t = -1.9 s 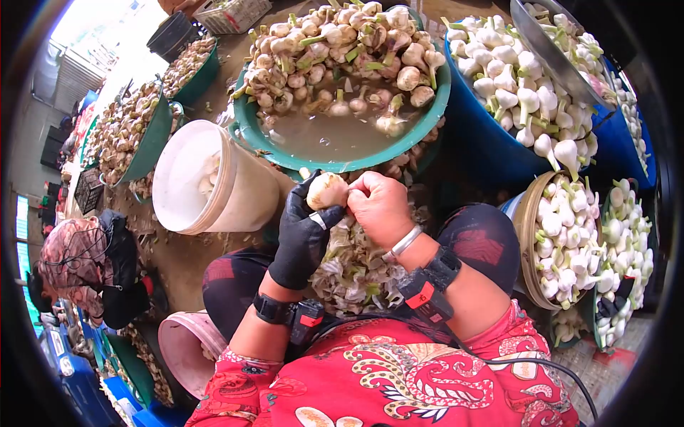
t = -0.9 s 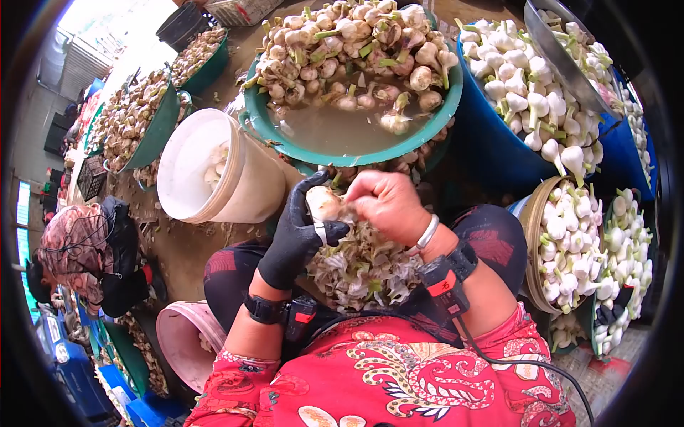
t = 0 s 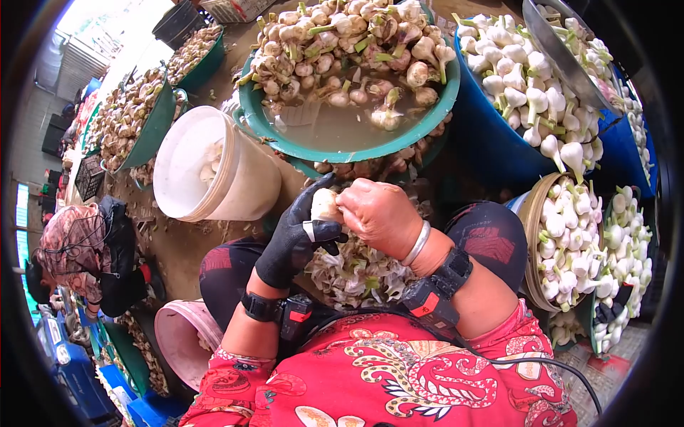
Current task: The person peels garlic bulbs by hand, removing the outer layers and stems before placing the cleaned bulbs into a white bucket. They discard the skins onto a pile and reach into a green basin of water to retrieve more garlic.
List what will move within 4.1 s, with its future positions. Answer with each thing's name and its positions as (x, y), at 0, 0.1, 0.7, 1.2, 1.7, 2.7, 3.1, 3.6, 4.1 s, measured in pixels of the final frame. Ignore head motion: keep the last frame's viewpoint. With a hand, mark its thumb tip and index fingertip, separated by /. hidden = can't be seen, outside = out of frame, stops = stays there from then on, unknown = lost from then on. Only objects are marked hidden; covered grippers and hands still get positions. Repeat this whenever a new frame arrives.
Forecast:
garlic bulb: (386, 117) (386, 117) (386, 117) (386, 117) (386, 117) (386, 117) (405, 105) (351, 162) (265, 214)
left hand: (333, 228)/(332, 184) (332, 228)/(331, 185) (337, 247)/(330, 182) (344, 232)/(328, 179) (317, 243)/(307, 171) (280, 133)/(284, 106) (386, 136)/(394, 117) (348, 195)/(351, 155) (296, 218)/(310, 180)
right hand: (343, 210)/(345, 207) (346, 213)/(344, 208) (351, 205)/(344, 196) (340, 204)/(344, 202) (336, 200)/(333, 218) (362, 201)/(359, 203) (384, 156)/(390, 158) (360, 167)/(358, 150) (338, 190)/(335, 188)

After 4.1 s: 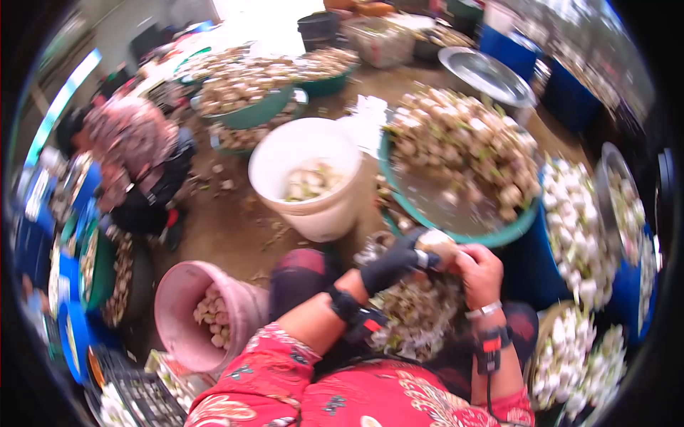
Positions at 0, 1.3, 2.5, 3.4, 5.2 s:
garlic bulb: (435, 247) (434, 270) stops
left hand: (438, 259)/(446, 239) (428, 279)/(451, 260) (431, 280)/(438, 250) (429, 287)/(443, 259) (427, 276)/(442, 253)
right hand: (459, 254)/(455, 252) (468, 265)/(465, 268) (445, 272)/(449, 271) (488, 254)/(488, 256) (470, 258)/(466, 256)

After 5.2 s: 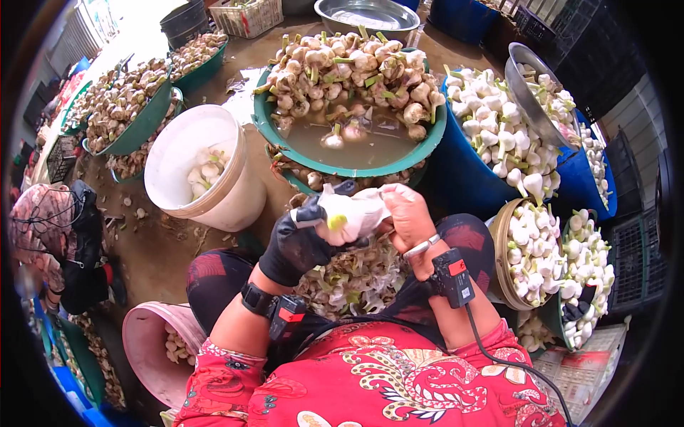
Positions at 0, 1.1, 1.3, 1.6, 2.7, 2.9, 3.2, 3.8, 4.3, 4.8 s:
small garlic bulb with green stem: (333, 140) (345, 138) (343, 181) (346, 196) (365, 199) (358, 204) (360, 203) (358, 222) (357, 253) (358, 201)
left hand: (337, 226)/(346, 194) (356, 141)/(358, 127) (357, 191)/(355, 163) (354, 213)/(350, 176) (339, 196)/(343, 176) (339, 193)/(346, 180) (337, 196)/(346, 188) (336, 214)/(335, 207) (337, 218)/(345, 205) (346, 217)/(349, 190)
right hand: (384, 189)/(379, 188) (383, 175)/(381, 164) (374, 183)/(369, 167) (367, 194)/(361, 179) (369, 209)/(365, 179) (357, 217)/(354, 181) (362, 210)/(357, 184) (368, 201)/(345, 215) (357, 224)/(344, 244) (364, 204)/(356, 189)

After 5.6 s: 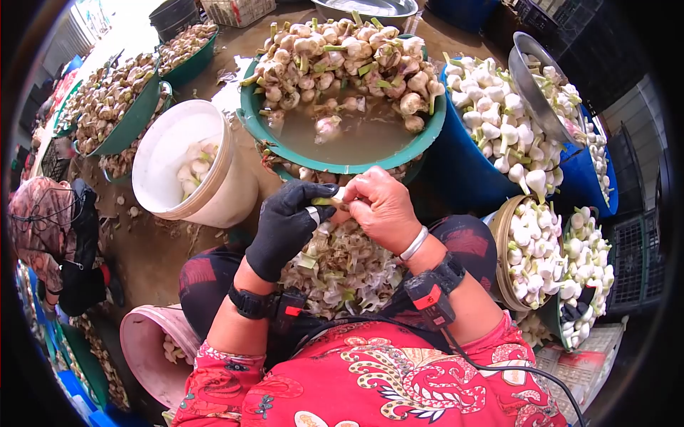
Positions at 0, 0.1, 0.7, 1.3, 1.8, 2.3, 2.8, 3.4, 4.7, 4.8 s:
small garlic bulb with green stem: (344, 199) (342, 200) (297, 174) hidden hidden hidden hidden hidden hidden hidden
pinkish garlic bulb: (327, 127) (327, 127) (327, 127) (349, 124) (371, 139) (404, 124) (352, 153) (336, 156) (347, 176) (349, 180)
left hand: (329, 213)/(330, 191) (326, 211)/(327, 191) (268, 169)/(273, 160) (345, 145)/(344, 118) (353, 148)/(356, 129) (386, 138)/(391, 130) (352, 174)/(348, 151) (338, 178)/(330, 147) (335, 186)/(341, 160) (337, 189)/(347, 168)
right hand: (353, 203)/(351, 200) (350, 205)/(353, 202) (347, 260)/(341, 247) (369, 191)/(364, 179) (371, 169)/(375, 162) (399, 139)/(401, 130) (371, 157)/(368, 157) (355, 161)/(355, 159) (375, 193)/(367, 189) (371, 184)/(363, 172)

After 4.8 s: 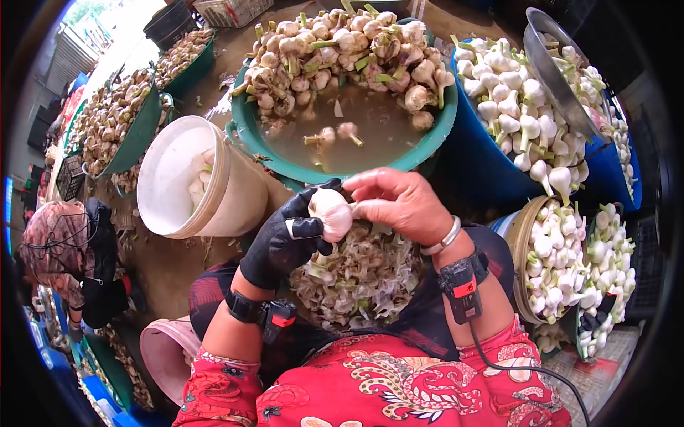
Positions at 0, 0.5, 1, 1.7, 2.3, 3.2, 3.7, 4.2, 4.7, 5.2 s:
pinkish garlic bulb: (330, 215) (329, 213) (332, 225) (329, 217) (332, 217) (313, 210) (324, 205) (211, 176) hidden hidden
small garlic bulb with green stem: (326, 136) (326, 136) (326, 136) (326, 136) (326, 136) (326, 136) (326, 136) (326, 136) (338, 161) (354, 194)
left hand: (318, 224)/(336, 189) (336, 230)/(337, 189) (341, 252)/(331, 188) (345, 240)/(326, 185) (346, 240)/(338, 184) (293, 209)/(323, 179) (326, 217)/(326, 173) (208, 180)/(205, 150) (359, 156)/(359, 124) (339, 205)/(355, 161)
right hand: (361, 210)/(352, 196) (348, 220)/(344, 212) (354, 207)/(351, 205) (352, 204)/(351, 201) (346, 211)/(352, 208) (403, 166)/(406, 157) (341, 203)/(343, 219) (365, 224)/(370, 228) (367, 202)/(370, 207) (348, 206)/(356, 162)

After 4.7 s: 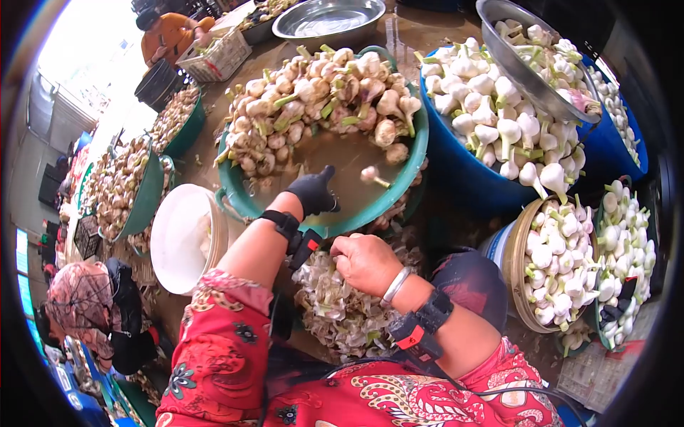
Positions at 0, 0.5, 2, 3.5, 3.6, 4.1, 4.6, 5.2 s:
small garlic bulb with green stem: (316, 219) (329, 248) (320, 259) (326, 256) (325, 253) (313, 260) (346, 257) (404, 224)
small pinkish garlic bulb: (370, 174) (370, 174) (370, 174) (370, 174) (370, 174) (370, 174) (370, 174) (379, 162)
left hand: (335, 206)/(332, 173) (312, 262)/(318, 221) (300, 263)/(303, 253) (305, 271)/(303, 243) (306, 278)/(306, 248) (293, 259)/(300, 244) (313, 235)/(327, 229) (379, 160)/(379, 154)
right hand: (338, 255)/(343, 258) (316, 264)/(322, 220) (319, 246)/(314, 251) (322, 267)/(319, 236) (321, 258)/(322, 236) (321, 247)/(316, 241) (340, 268)/(335, 240) (388, 204)/(391, 203)

